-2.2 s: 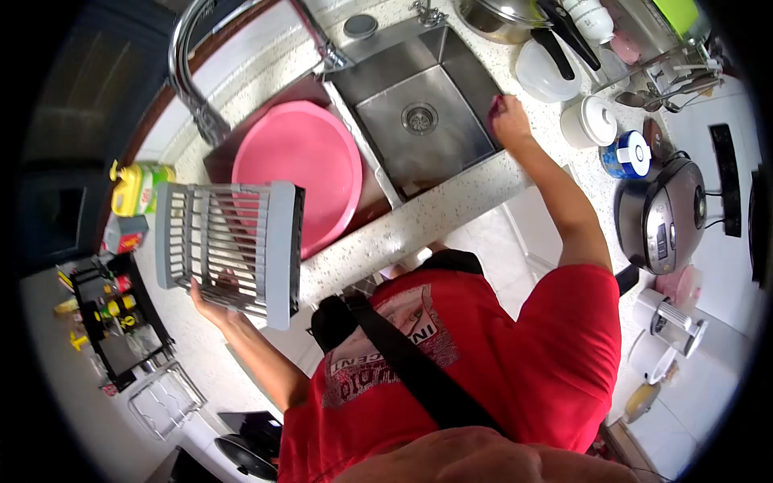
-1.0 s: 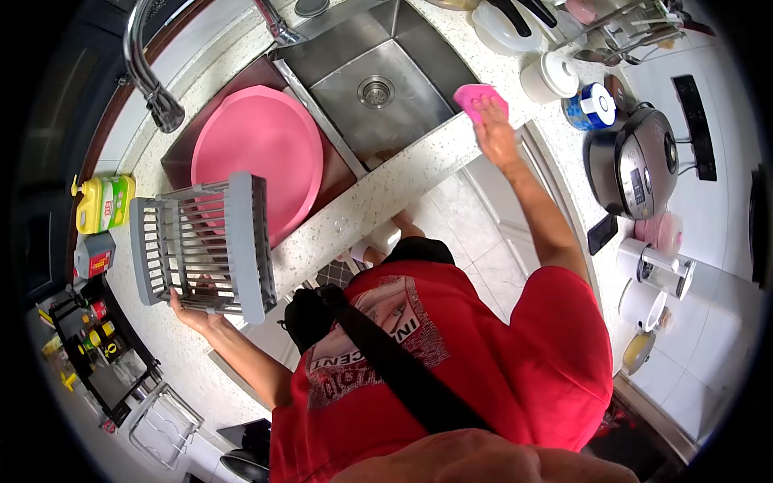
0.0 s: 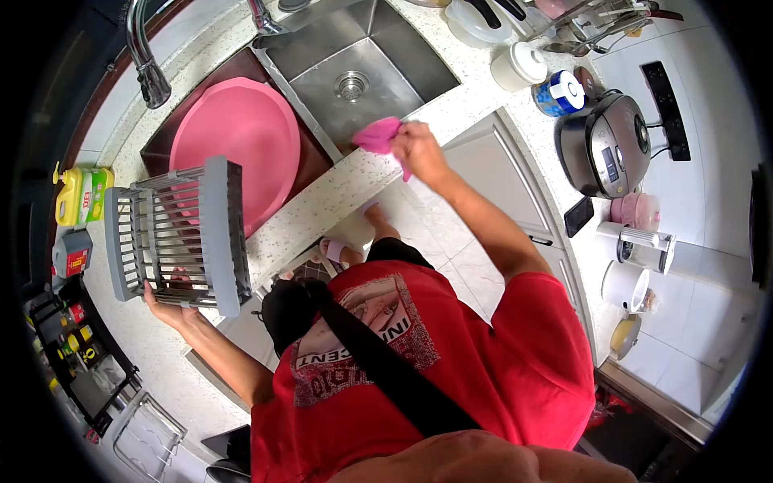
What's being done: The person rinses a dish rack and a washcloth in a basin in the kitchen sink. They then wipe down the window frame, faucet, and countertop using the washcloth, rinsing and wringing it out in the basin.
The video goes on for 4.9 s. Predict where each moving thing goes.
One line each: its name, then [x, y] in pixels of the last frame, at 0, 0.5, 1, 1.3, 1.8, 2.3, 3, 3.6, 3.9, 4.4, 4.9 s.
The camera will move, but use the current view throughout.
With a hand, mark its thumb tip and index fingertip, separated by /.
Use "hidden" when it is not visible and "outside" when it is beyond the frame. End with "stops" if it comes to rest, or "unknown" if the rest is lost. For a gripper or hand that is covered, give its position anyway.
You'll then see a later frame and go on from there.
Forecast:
gray dish rack: [176, 238] [183, 237] [177, 246] [177, 242] [171, 242] [170, 257] [162, 280] [168, 256] [170, 243] [171, 262] [177, 278]
pink washcloth: [380, 138] [420, 110] [424, 111] [445, 93] [329, 167] [441, 115] [312, 123] [311, 111] [335, 138] [275, 84] [252, 49]
left hand: [145, 281]/[158, 267] [149, 278]/[163, 266] [149, 287]/[161, 275] [145, 282]/[161, 269] [143, 287]/[156, 274] [143, 291]/[160, 280] [141, 328]/[149, 313] [143, 294]/[157, 281] [143, 282]/[158, 269] [145, 302]/[158, 290] [154, 319]/[169, 305]
right hand: [400, 145]/[398, 135] [430, 98]/[428, 97] [427, 102]/[426, 103] [449, 84]/[451, 84] [342, 165]/[339, 160] [444, 120]/[442, 114] [315, 145]/[313, 132] [324, 122]/[319, 117] [361, 136]/[349, 134] [286, 87]/[279, 81] [256, 52]/[259, 43]

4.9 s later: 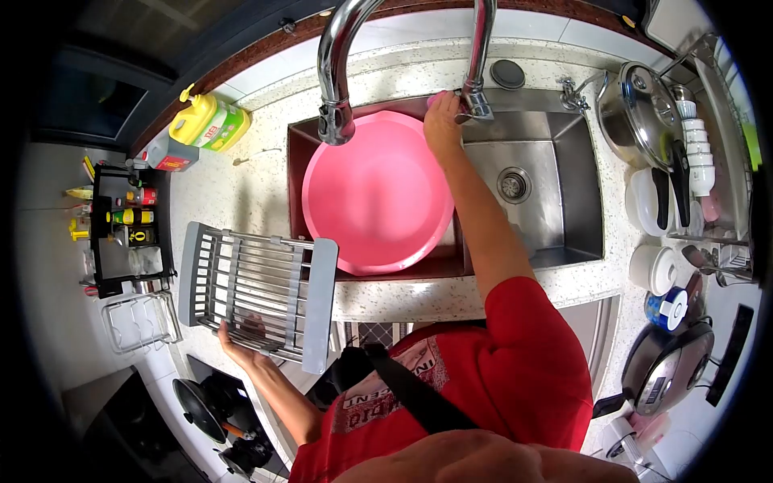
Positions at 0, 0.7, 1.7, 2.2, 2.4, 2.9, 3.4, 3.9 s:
gray dish rack: [257, 293] [255, 295] [277, 294] [287, 272] [289, 271] [283, 290] [306, 268] [300, 279]
pink washcloth: [435, 100] [431, 96] [478, 82] [487, 90] [512, 95] [532, 87] [488, 100] [482, 92]
left hand: [218, 320]/[238, 310] [212, 325]/[237, 313] [228, 326]/[253, 313] [239, 303]/[261, 290] [239, 300]/[263, 289] [237, 321]/[257, 306] [252, 295]/[273, 283] [247, 308]/[271, 290]
right hand: [437, 108]/[445, 98] [439, 108]/[444, 98] [482, 90]/[479, 89] [494, 103]/[496, 97] [513, 107]/[517, 103] [516, 93]/[516, 96] [492, 114]/[486, 114] [487, 94]/[483, 91]

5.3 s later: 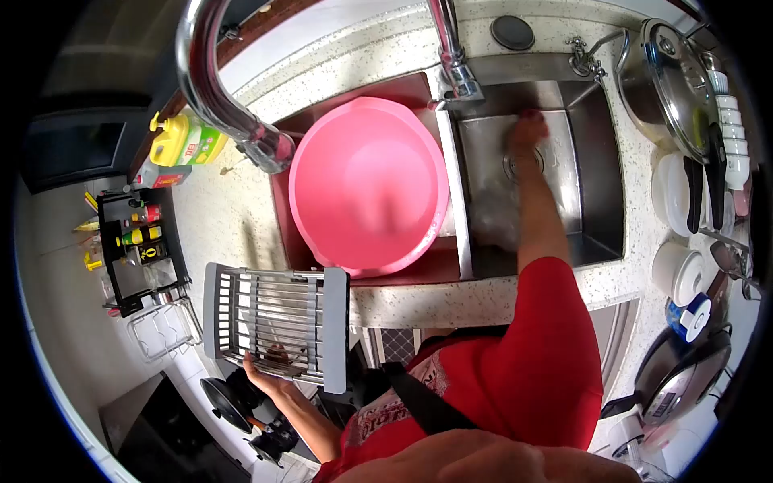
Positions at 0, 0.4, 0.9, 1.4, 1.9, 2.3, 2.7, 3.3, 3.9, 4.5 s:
gray dish rack: [277, 324] [273, 326] [280, 326] [268, 317] [268, 326] [266, 336] [268, 314] [445, 288] [575, 187] [557, 173]
pink washcloth: [529, 116] [522, 123] [544, 202] [347, 81] [434, 66] [426, 81] [448, 194] [559, 322] [576, 284] [555, 261]
left hand: [244, 352]/[256, 337] [238, 355]/[253, 339] [244, 358]/[260, 343] [233, 350]/[250, 337] [236, 360]/[248, 348] [237, 369]/[247, 356] [232, 343]/[246, 331] [363, 282]/[386, 278] [529, 136]/[535, 148] [508, 136]/[514, 155]
right hand: [520, 123]/[523, 117] [519, 135]/[520, 122] [544, 213]/[544, 198] [380, 92]/[371, 79] [417, 80]/[437, 65] [420, 100]/[425, 87] [446, 222]/[445, 200] [581, 313]/[564, 314] [571, 296]/[581, 274] [563, 265]/[564, 262]

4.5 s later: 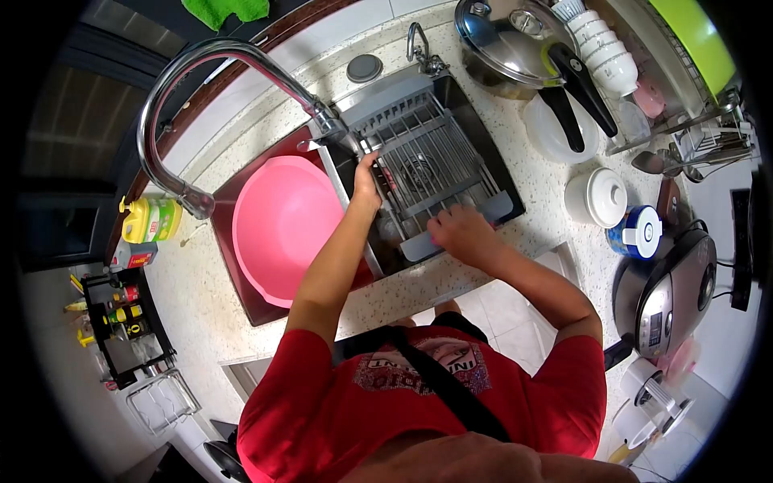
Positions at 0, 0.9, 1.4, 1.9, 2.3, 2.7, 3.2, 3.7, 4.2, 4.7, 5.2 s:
gray dish rack: [423, 163] [419, 157] [425, 159] [428, 170] [432, 176] [424, 166] stops
pink washcloth: [434, 232] [423, 224] [431, 231] [435, 243] [446, 245] [406, 208] [363, 222] [360, 288] [248, 317] [255, 229] [268, 229]
left hand: [373, 150]/[385, 164] [366, 167]/[377, 166] [388, 135]/[376, 122] [385, 109]/[376, 105] [387, 114]/[377, 102] [313, 231]/[307, 232] [329, 371]/[329, 370] [319, 415]/[320, 410] [344, 433]/[346, 432] [353, 441]/[356, 441] [214, 329]/[215, 327]
right hand: [444, 233]/[443, 229] [428, 221]/[432, 216] [440, 228]/[437, 220] [441, 255]/[449, 229] [438, 251]/[450, 237] [391, 191]/[386, 198] [345, 241]/[347, 238] [333, 326]/[331, 319] [237, 351]/[229, 347] [229, 240]/[224, 237] [297, 148]/[311, 144]

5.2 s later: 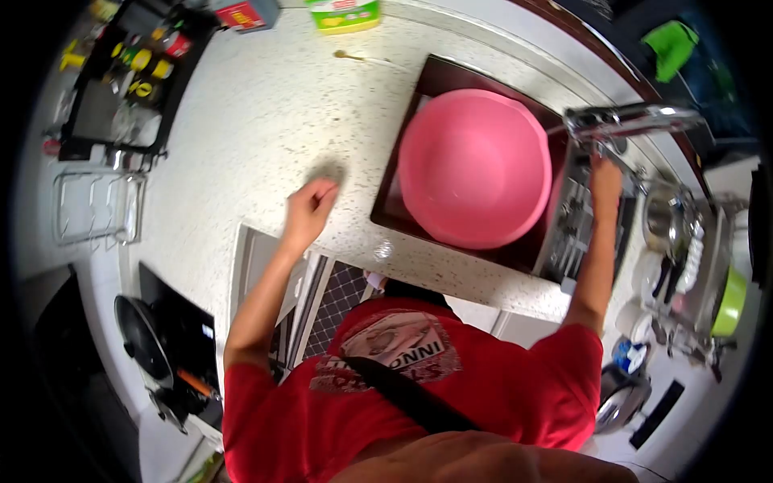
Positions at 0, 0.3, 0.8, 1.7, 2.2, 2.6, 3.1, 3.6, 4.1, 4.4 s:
pink washcloth: [458, 142] [457, 148] [456, 158] stops
white-handled toothbrush: [366, 59] [369, 61] [450, 76] [468, 168] [475, 165] [481, 134] [444, 168] [414, 119] outside outside
left hand: [334, 190]/[335, 189] [379, 77]/[381, 64] [463, 94]/[460, 90] [504, 165]/[512, 161] [488, 189]/[486, 174] [514, 121]/[518, 128] [460, 176]/[464, 178] [407, 139]/[415, 133] [272, 148]/[278, 145] [255, 142]/[260, 143]
right hand: [593, 155]/[596, 161] [544, 150]/[545, 149] [524, 124]/[518, 117] [511, 146]/[503, 141] [526, 141]/[516, 140] [549, 166]/[547, 158] [588, 162]/[591, 160] [409, 165]/[410, 145] outside outside

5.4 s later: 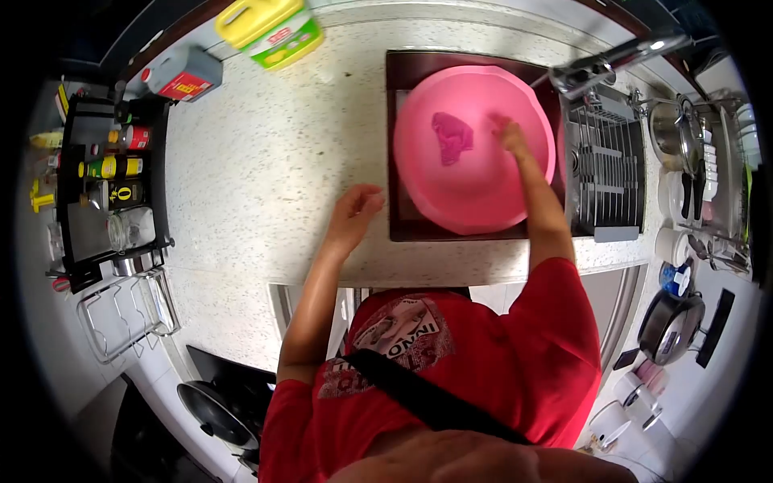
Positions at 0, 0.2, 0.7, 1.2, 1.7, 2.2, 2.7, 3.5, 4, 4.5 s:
pink washcloth: [451, 136] [447, 141] [459, 160] [458, 148] [459, 143] [475, 149] [521, 167] [473, 171] [485, 172] [485, 167]
left hand: [377, 196]/[380, 191] [441, 184]/[441, 183] [448, 181]/[434, 164] [435, 126]/[447, 142] [421, 137]/[433, 145] [457, 130]/[471, 146] [523, 166]/[520, 170] [469, 174]/[457, 174] [471, 142]/[470, 154] [481, 160]/[471, 152]
right hand: [485, 129]/[488, 117] [463, 148]/[462, 134] [466, 138]/[465, 135] [449, 165]/[449, 153] [474, 118]/[473, 110] [466, 138]/[466, 138] [501, 116]/[481, 117] [479, 133]/[472, 138] [496, 163]/[491, 159] [497, 158]/[504, 156]

